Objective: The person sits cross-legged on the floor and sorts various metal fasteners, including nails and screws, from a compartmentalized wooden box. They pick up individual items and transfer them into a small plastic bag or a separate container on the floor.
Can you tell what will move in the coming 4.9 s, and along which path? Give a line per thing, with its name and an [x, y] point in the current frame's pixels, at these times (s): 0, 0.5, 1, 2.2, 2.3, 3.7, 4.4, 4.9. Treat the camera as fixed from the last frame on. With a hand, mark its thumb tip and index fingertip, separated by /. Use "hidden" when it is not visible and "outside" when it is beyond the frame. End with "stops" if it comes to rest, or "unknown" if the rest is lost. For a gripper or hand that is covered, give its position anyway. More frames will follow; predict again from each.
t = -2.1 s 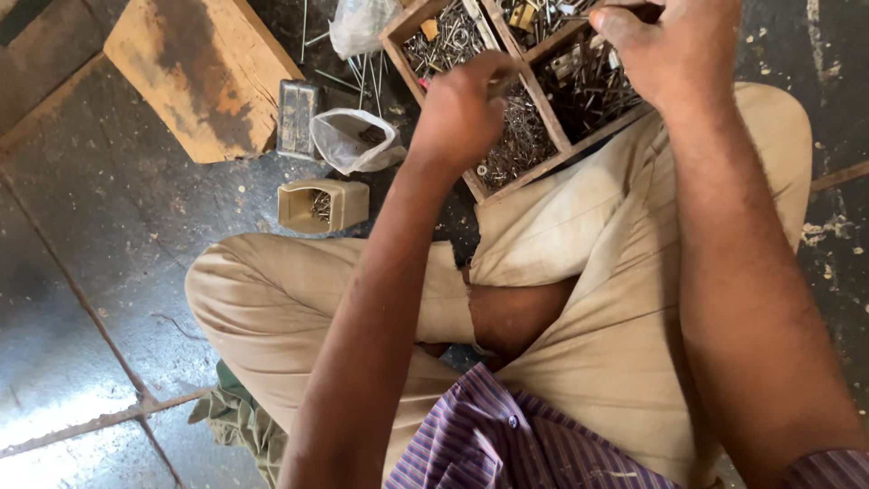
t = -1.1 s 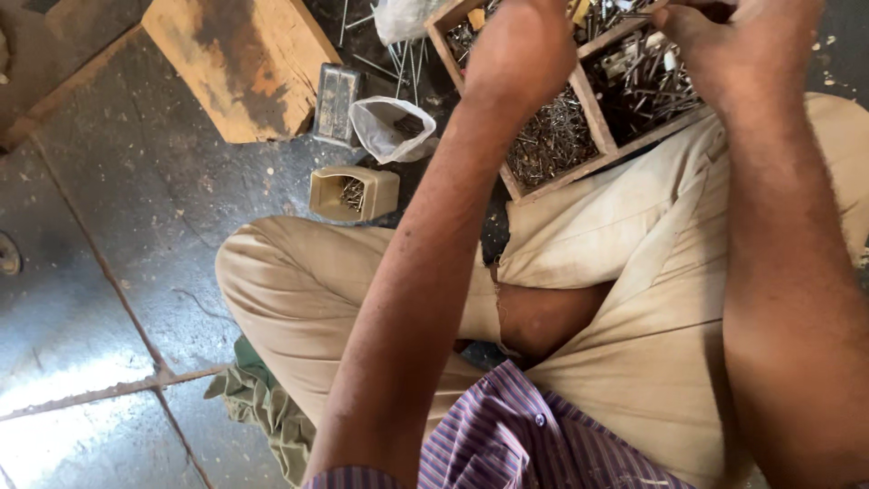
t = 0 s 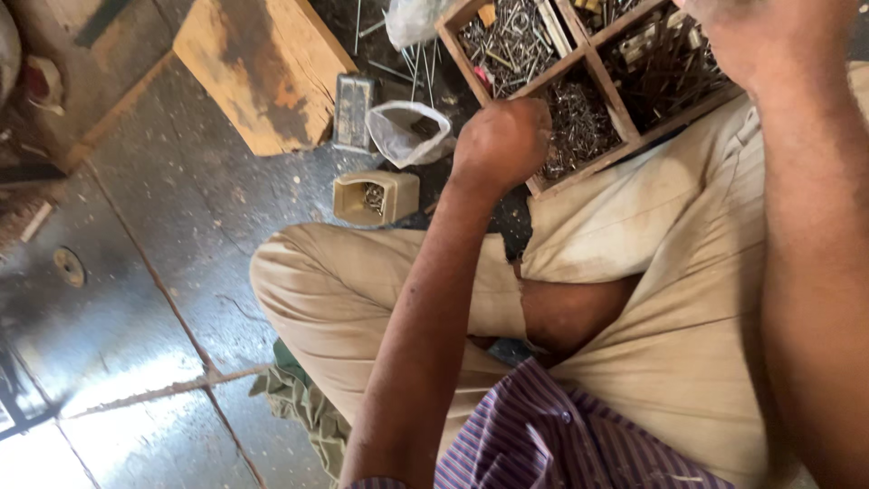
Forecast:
wooden compartment box of fasteners: [588, 48] [588, 48] [588, 48] [588, 48] [588, 48] [588, 48] [542, 64] [529, 55]
thin metal pick tool: [656, 10] [652, 8] [654, 15] [658, 14] [654, 13] outside [659, 16] [626, 37]
left hand: [536, 127]/[538, 129] [538, 145]/[531, 154] [536, 148]/[527, 158] [538, 141]/[534, 140] [538, 147]/[531, 140] [505, 75]/[510, 54] [498, 163]/[501, 144] [555, 156]/[554, 145]
right hand: [719, 5]/outside [683, 10]/outside [676, 13]/outside [680, 14]/outside [679, 17]/[690, 0] outside [728, 2]/outside [656, 45]/[669, 33]

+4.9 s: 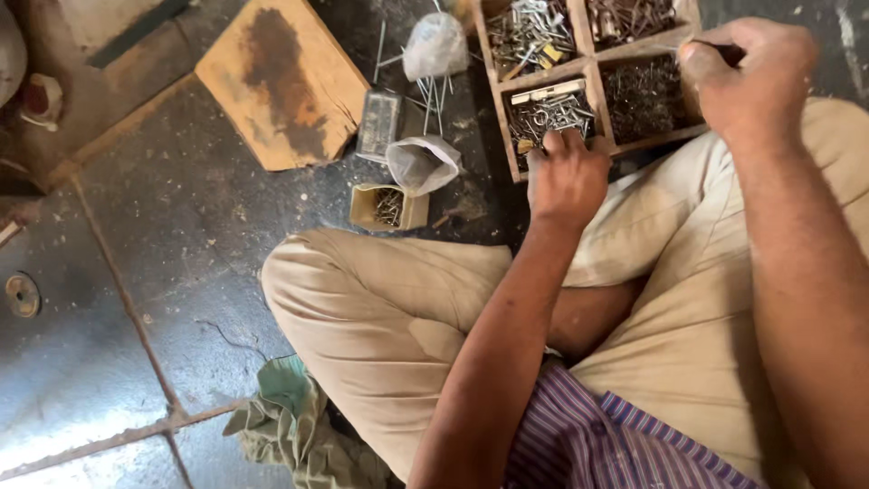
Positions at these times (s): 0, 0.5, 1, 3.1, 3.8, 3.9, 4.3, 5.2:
wooden compartment box of fasteners: [589, 61] [597, 72] [599, 78] [591, 93] stops
thin metal pick tool: [673, 50] hidden hidden hidden [659, 98] [662, 88] [671, 77] [687, 52]
left hand: [600, 157]/[598, 148] [617, 187]/[621, 169] [592, 186]/[601, 176] [622, 65]/[621, 34] [569, 185]/[562, 187] [565, 182]/[561, 182] [566, 102]/[544, 72] [580, 131]/[582, 114]
right hand: [702, 57]/[713, 47] [652, 90]/[667, 91] [679, 96]/[697, 98] [767, 8]/[757, 28] [668, 97]/[687, 71] [676, 92]/[695, 69] [681, 83]/[704, 62] unknown

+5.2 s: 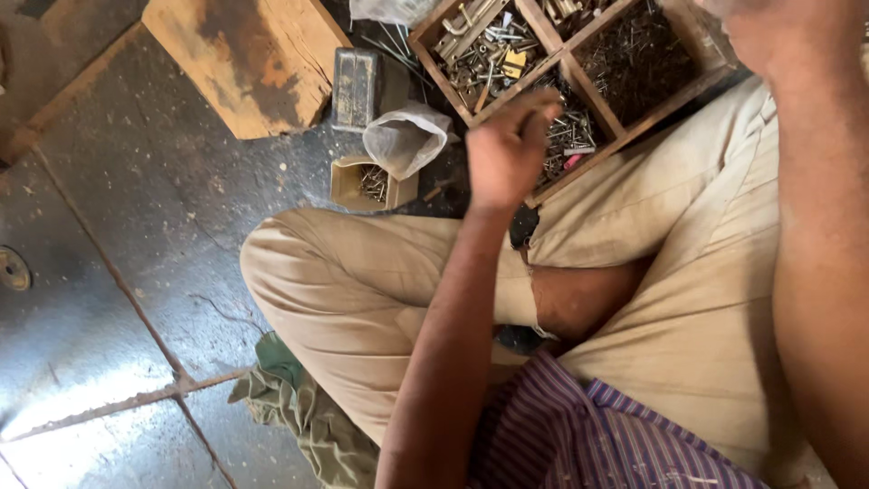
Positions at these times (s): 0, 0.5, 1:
thin metal pick tool: [664, 17] outside [667, 3]
left hand: [547, 111]/[549, 92] [573, 146]/[573, 131] [515, 96]/[502, 73]

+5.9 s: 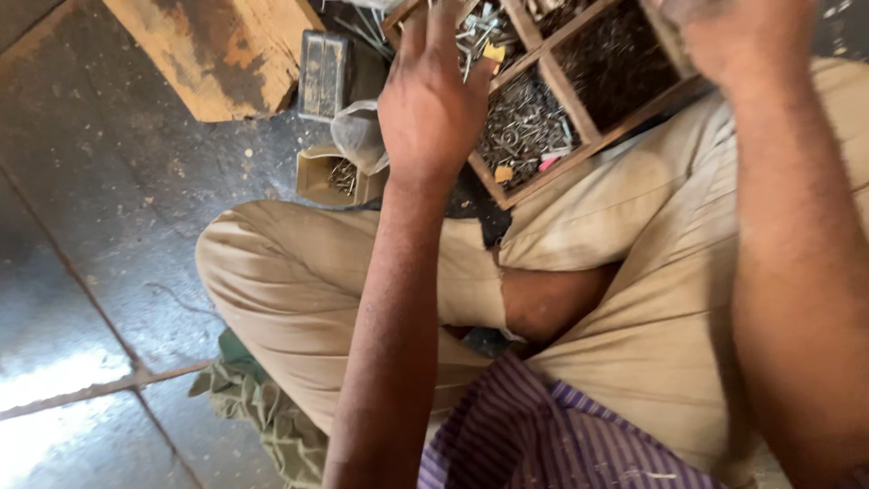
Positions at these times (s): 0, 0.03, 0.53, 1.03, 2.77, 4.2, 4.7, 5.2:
left hand: [496, 77]/[462, 32] [499, 92]/[481, 53] [523, 151]/[521, 155] [493, 79]/[489, 54] [542, 121]/[555, 112] [544, 146]/[566, 127] [546, 143]/[559, 143] [560, 134]/[563, 131]

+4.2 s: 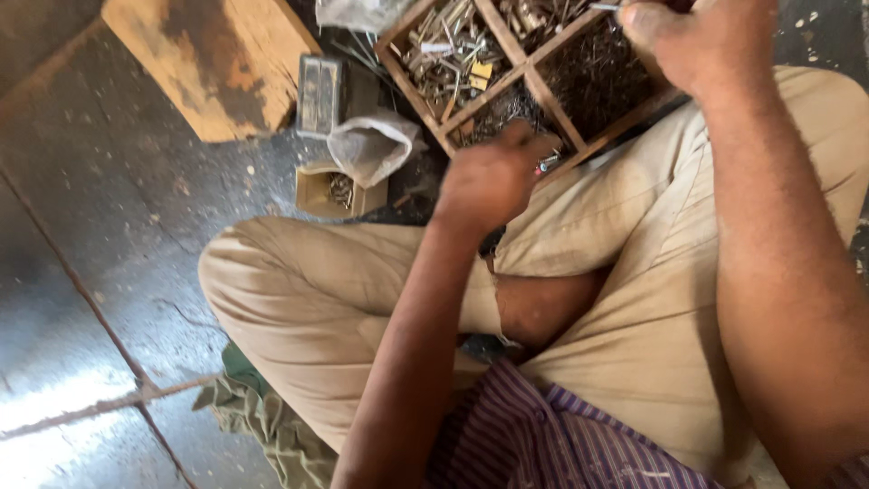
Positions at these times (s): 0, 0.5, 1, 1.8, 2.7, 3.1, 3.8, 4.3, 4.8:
left hand: [524, 159]/[544, 141] [525, 157]/[538, 156] [539, 148]/[541, 145] [470, 80]/[451, 60] [526, 145]/[524, 141] [500, 134]/[505, 132] [493, 152]/[492, 156] [500, 153]/[496, 154] [465, 101]/[438, 74]

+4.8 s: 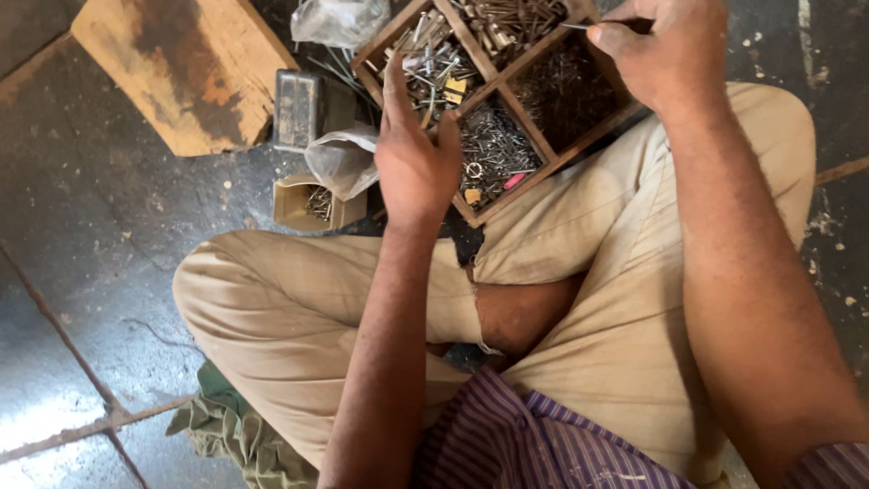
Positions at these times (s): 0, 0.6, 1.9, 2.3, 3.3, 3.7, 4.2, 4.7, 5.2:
left hand: [441, 113]/[414, 87] [476, 165]/[474, 152] [500, 151]/[492, 149] [484, 139]/[485, 131] [498, 129]/[499, 126] [509, 143]/[502, 144] [495, 145]/[490, 151] [432, 77]/[422, 74] [523, 160]/[503, 135]

